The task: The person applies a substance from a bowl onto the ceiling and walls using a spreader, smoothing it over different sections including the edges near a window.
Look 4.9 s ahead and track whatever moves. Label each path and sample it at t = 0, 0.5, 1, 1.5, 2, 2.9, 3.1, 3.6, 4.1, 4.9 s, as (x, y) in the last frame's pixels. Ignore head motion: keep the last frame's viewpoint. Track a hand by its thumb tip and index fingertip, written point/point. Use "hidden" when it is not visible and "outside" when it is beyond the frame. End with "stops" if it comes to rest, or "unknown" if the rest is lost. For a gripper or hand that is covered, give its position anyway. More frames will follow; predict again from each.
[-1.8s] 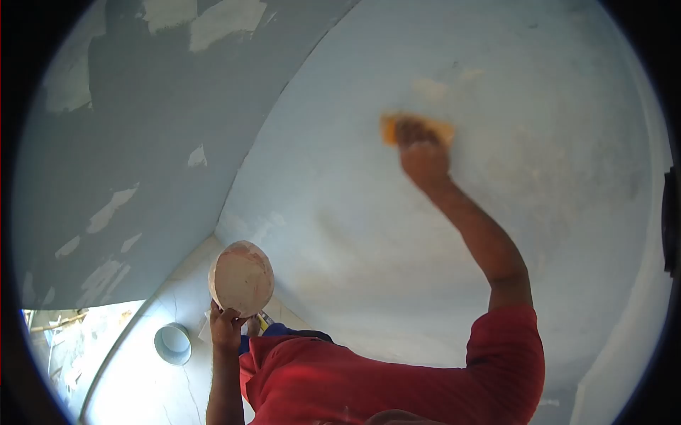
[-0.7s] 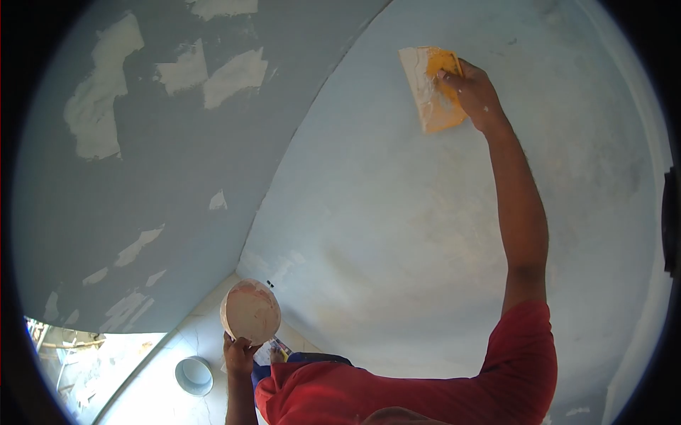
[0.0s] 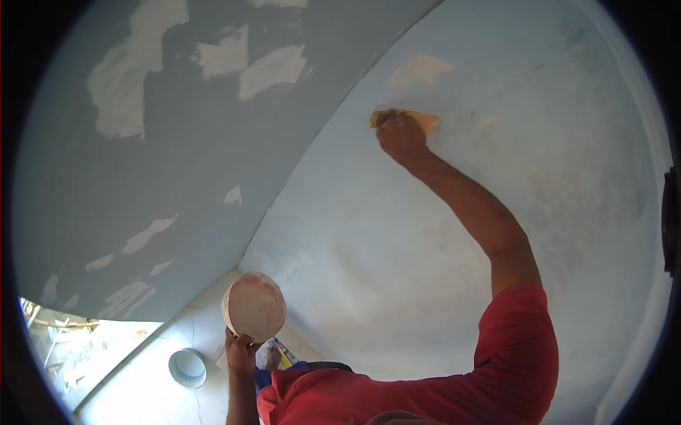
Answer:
yellow plastic spreader: (406, 119) (401, 112) (401, 110) (396, 100) (457, 67) (437, 86) (449, 83) (438, 92) (465, 61) (469, 127)
round bowl of putty: (254, 307) (251, 297) (254, 294) (249, 292) (248, 287) (245, 290) (245, 290) (254, 291) (259, 288) (263, 284)
left hand: (249, 339)/(239, 317) (247, 327)/(237, 307) (250, 322)/(239, 303) (247, 320)/(237, 301) (246, 314)/(236, 296) (243, 318)/(233, 298) (244, 320)/(233, 300) (250, 322)/(239, 301) (257, 320)/(242, 298) (257, 317)/(246, 292)
right hand: (389, 131)/(389, 116) (382, 114)/(385, 112) (385, 119)/(387, 106) (375, 105)/(378, 104) (440, 67)/(446, 56) (421, 86)/(424, 86) (428, 86)/(432, 81) (421, 92)/(425, 88) (449, 61)/(448, 60) (458, 126)/(462, 116)

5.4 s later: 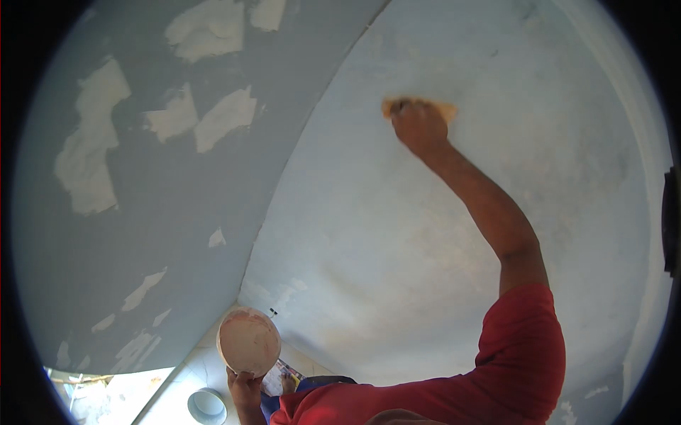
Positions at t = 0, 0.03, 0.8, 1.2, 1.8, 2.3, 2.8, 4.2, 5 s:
yellow plastic spreader: (420, 108) (416, 116) (410, 48) (442, 3) (430, 6) outside (423, 57) (330, 235) (374, 110)
round bowl of putty: (249, 341) (248, 343) (251, 345) (242, 359) (242, 354) (239, 360) (232, 359) (239, 359) (290, 335)
left hand: (249, 376)/(236, 352) (248, 378)/(235, 354) (253, 381)/(241, 357) (247, 391)/(236, 369) (242, 380)/(233, 372) (244, 393)/(231, 371) (239, 395)/(224, 370) (244, 390)/(228, 367) (288, 371)/(273, 347)
right hand: (399, 118)/(403, 119) (401, 119)/(404, 120) (384, 44)/(387, 44) outside (409, 7)/(413, 1) outside (403, 65)/(405, 63) (325, 230)/(324, 215) outside

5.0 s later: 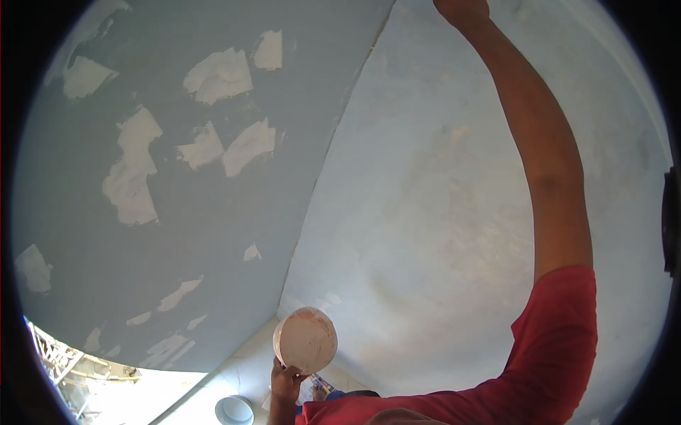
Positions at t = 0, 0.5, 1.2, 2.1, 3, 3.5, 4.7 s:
yellow plastic spreader: (381, 128) (400, 68) (429, 327) (574, 116) (519, 99) (533, 102) (537, 60)
round bowl of putty: (305, 340) (290, 339) (332, 331) (351, 331) (331, 336) stops
left hand: (300, 373)/(289, 350) (286, 369)/(277, 349) (310, 353)/(313, 332) (333, 353)/(333, 333) (310, 360)/(312, 338) stops
right hand: outside (383, 77)/(385, 80) (435, 332)/(429, 318) (562, 122)/(566, 104) (525, 104)/(524, 94) (531, 105)/(531, 91) (544, 72)/(542, 70)

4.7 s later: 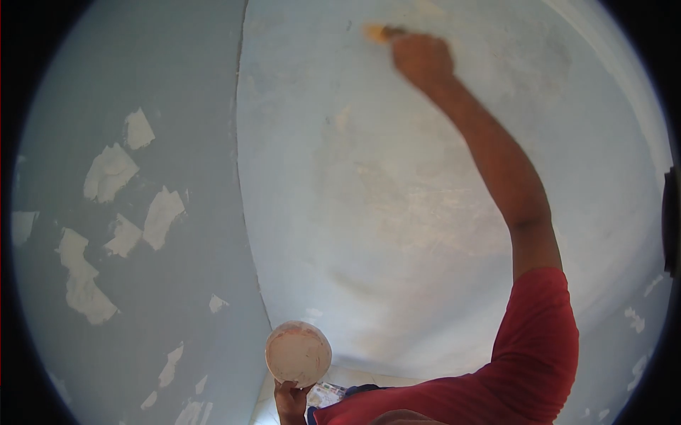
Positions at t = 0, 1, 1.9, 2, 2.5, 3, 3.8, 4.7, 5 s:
yellow plastic spreader: (392, 35) (326, 313) (332, 347) (342, 340) (329, 341) (325, 361) (319, 372) (319, 374) (328, 376)
round bowl of putty: (298, 354) (273, 351) (276, 354) (280, 356) (286, 362) (290, 367) (294, 370) (296, 369) (300, 368)
left hand: (293, 384)/(285, 362) (274, 384)/(260, 361) (284, 389)/(271, 364) (286, 392)/(273, 367) (296, 393)/(277, 371) (299, 396)/(283, 376) (301, 398)/(284, 376) (297, 400)/(281, 376) (298, 403)/(287, 376)
right hand: (401, 44)/(401, 42) (327, 305)/(319, 295) (344, 355)/(326, 349) (355, 347)/(338, 342) (346, 336)/(336, 336) (330, 358)/(317, 354) (320, 377)/(309, 371) (322, 375)/(311, 375) (331, 374)/(323, 368)

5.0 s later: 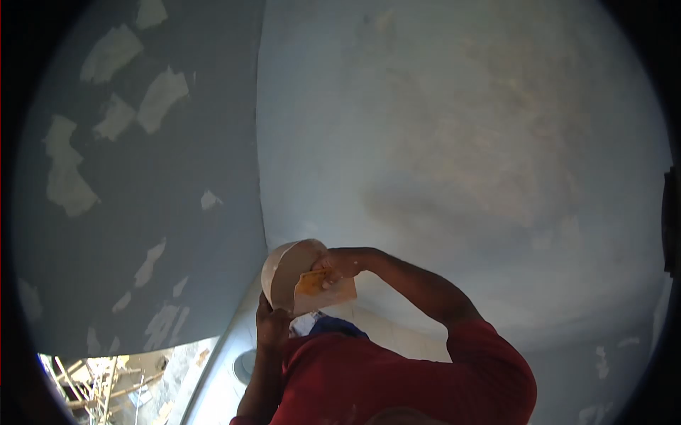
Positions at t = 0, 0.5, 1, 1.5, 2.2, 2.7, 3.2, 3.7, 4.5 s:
yellow plastic spreader: (322, 289) (486, 118) (508, 59) (481, 16) (463, 95) (457, 68) (476, 78) (477, 66) (441, 120)
right hand: (326, 287)/(318, 279) (495, 120)/(497, 108) (491, 63)/(493, 39) (491, 33)/(487, 21) (446, 108)/(446, 86) (446, 75)/(447, 57) (460, 91)/(461, 72) (478, 80)/(482, 68) (427, 131)/(425, 112)

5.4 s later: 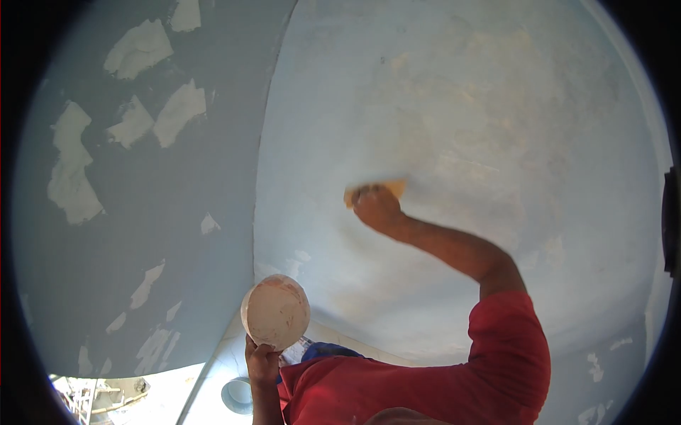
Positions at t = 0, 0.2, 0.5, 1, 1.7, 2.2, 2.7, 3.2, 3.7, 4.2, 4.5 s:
yellow plastic spreader: (376, 192) (343, 238) (332, 290) (334, 293) (350, 306) (372, 246) outside outside outside outside outside
round bowl of putty: (276, 312) (275, 312) (277, 310) (280, 302) (300, 298) (281, 304) (264, 312) (262, 301) (250, 314) (254, 312) (260, 311)
left hand: (269, 349)/(260, 321) (270, 347)/(260, 320) (267, 345)/(257, 319) (261, 326)/(255, 297) (288, 339)/(276, 298) (271, 342)/(259, 307) (263, 341)/(247, 320) (257, 337)/(247, 311) (252, 340)/(240, 324) stops
right hand: (363, 205)/(360, 196) (336, 233)/(338, 228) (335, 283)/(329, 281) (339, 293)/(332, 281) (360, 309)/(362, 298) (389, 238)/(379, 224) outside outside outside outside outside

